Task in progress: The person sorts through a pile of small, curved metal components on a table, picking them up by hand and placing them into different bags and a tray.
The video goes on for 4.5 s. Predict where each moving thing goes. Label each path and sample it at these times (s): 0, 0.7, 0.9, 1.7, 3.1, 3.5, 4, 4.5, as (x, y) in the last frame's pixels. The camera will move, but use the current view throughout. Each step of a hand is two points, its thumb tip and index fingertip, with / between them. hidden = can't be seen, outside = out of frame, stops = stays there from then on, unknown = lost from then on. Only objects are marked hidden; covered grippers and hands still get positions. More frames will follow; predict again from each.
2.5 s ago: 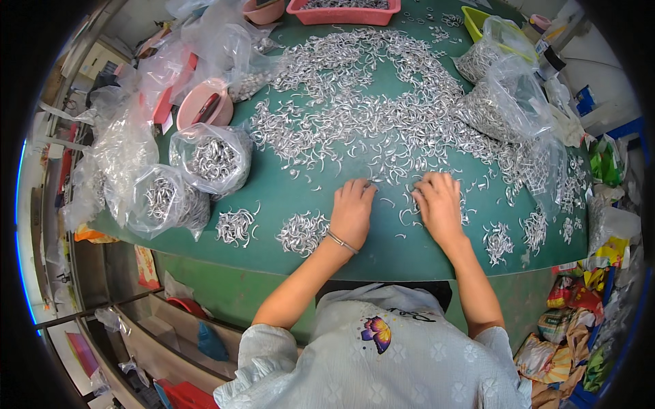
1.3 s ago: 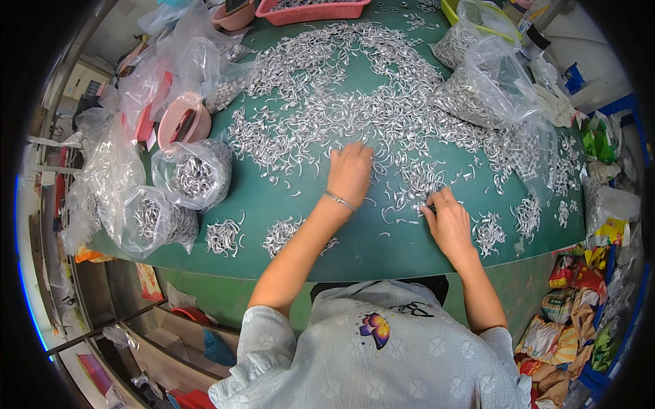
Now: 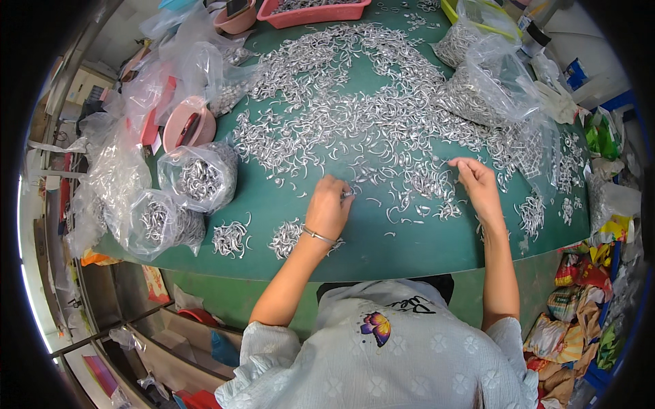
small handful of silver metal pieces: (345, 194) (397, 212) (429, 218) (331, 239) (293, 196) (289, 196) (287, 185) (289, 179)
left hand: (349, 196)/(346, 189) (420, 215)/(420, 200) (445, 220)/(452, 204) (350, 234)/(352, 222) (280, 183)/(293, 172) (285, 185)/(290, 168) (274, 181)/(285, 163) (274, 174)/(293, 157)
right hand: (455, 165)/(448, 166) (439, 187)/(420, 192) (459, 197)/(443, 200) (546, 181)/(549, 168) (316, 133)/(311, 131) (311, 132)/(309, 126) (277, 159)/(275, 154) (300, 144)/(290, 135)

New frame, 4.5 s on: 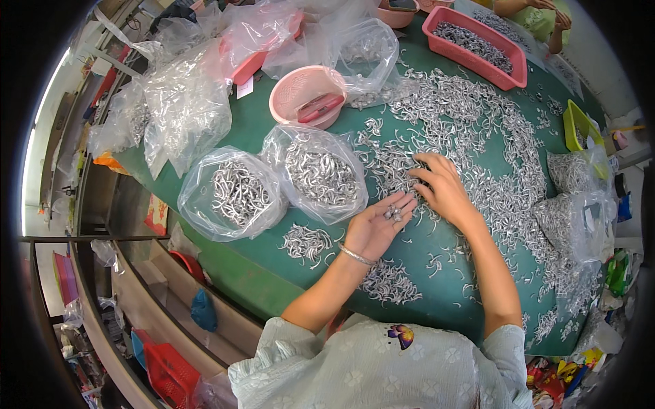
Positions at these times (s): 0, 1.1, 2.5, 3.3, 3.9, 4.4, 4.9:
small handful of silver metal pieces: (393, 214) (355, 100) hidden hidden hidden hidden hidden
left hand: (385, 204)/(403, 193) (342, 80)/(349, 75) (474, 204)/(489, 187) (442, 120)/(436, 95) (442, 119)/(446, 102) (456, 165)/(466, 149) (455, 174)/(468, 158)
right hand: (417, 185)/(412, 172) (431, 223)/(433, 214) (487, 204)/(502, 188) (492, 167)/(510, 151) (493, 164)/(500, 144) (480, 218)/(477, 202) (484, 137)/(487, 134)

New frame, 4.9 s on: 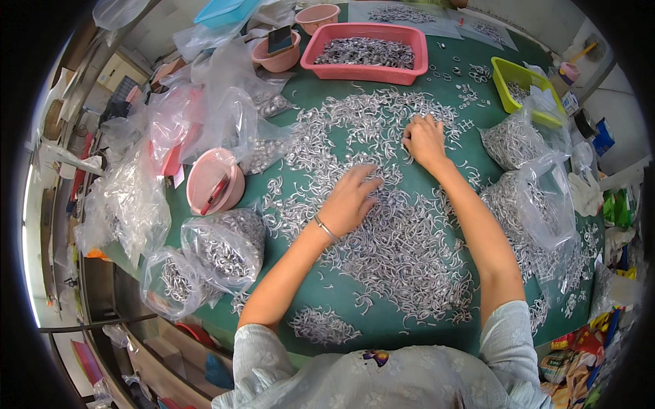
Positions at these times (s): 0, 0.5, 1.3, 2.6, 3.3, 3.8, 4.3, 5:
left hand: (372, 200)/(379, 179) (369, 113)/(359, 95) (384, 194)/(394, 177) (323, 225)/(332, 206) (309, 144)/(290, 132) (358, 217)/(354, 192) (407, 238)/(417, 205) (386, 189)/(390, 159)
right hand: (405, 143)/(408, 139) (407, 124)/(409, 122) (408, 170)/(396, 159) (392, 155)/(396, 150) (367, 182)/(369, 176) (416, 211)/(412, 201) (456, 233)/(448, 230) (502, 218)/(506, 198)

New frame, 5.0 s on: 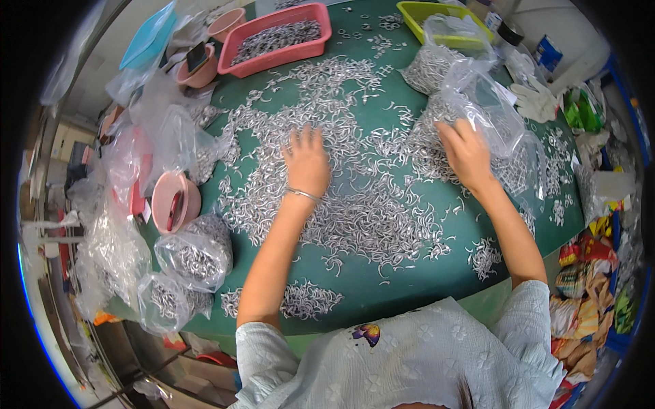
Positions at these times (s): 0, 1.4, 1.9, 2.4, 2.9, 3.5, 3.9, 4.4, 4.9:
large clear plastic bag of metal parts: (469, 118) (378, 76) stops
left hand: (323, 156)/(318, 127) (335, 89)/(333, 78) (406, 155)/(410, 137) (372, 227)/(395, 215) (374, 238)/(390, 221) (370, 246)/(373, 236) (368, 256)/(372, 232) (364, 217)/(363, 192) (340, 204)/(343, 200)
right hand: (444, 143)/(439, 122) (371, 74)/(380, 57) (413, 193)/(420, 177) (423, 215)/(421, 196) (413, 201)/(413, 193) (399, 190)/(403, 185) (419, 173)/(423, 171) (441, 168)/(436, 164) (410, 167)/(409, 183)

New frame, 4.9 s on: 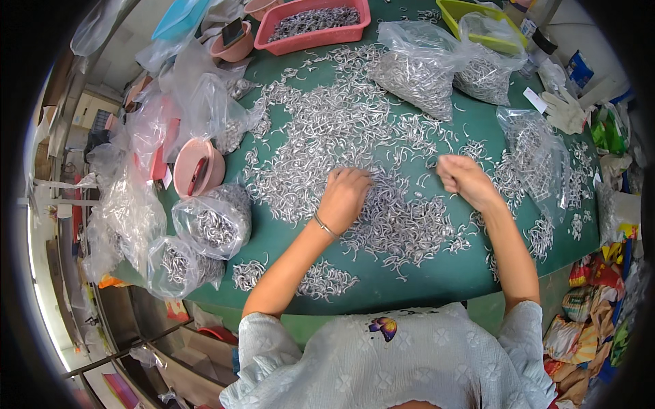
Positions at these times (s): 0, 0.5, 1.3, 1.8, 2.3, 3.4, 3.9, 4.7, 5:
left hand: (367, 187)/(370, 183) (362, 203)/(367, 195) (354, 215)/(360, 207) (345, 215)/(350, 207) (345, 213)/(349, 204) (368, 197)/(374, 171) (389, 201)/(394, 169) (391, 248)/(411, 228) (327, 201)/(312, 177)
right hand: (440, 158)/(437, 174) (382, 174)/(392, 168) (368, 170)/(379, 160) (381, 162)/(387, 153) (386, 155)/(394, 150) (422, 193)/(421, 172) (416, 197)/(416, 169) (402, 172)/(396, 154) (396, 167)/(390, 152)

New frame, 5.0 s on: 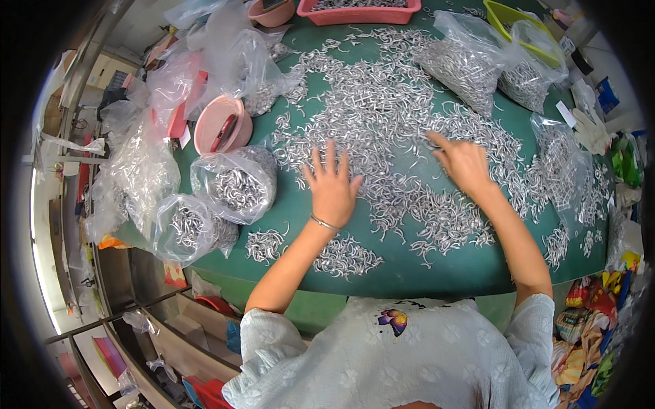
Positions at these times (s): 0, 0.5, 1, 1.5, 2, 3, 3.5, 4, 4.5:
left hand: (357, 177)/(345, 150) (394, 215)/(400, 185) (343, 187)/(343, 159) (392, 255)/(398, 232) (416, 262)/(427, 244) (407, 286)/(412, 274) (408, 288)/(413, 274) (423, 281)/(425, 272) (262, 389)/(263, 403)
right hand: (432, 154)/(427, 137) (433, 144)/(428, 129) (549, 214)/(543, 201) (599, 240)/(596, 233) (461, 257)/(464, 239) (440, 242)/(445, 236) (439, 258)/(439, 253) (465, 248)/(467, 241) (426, 279)/(429, 274)

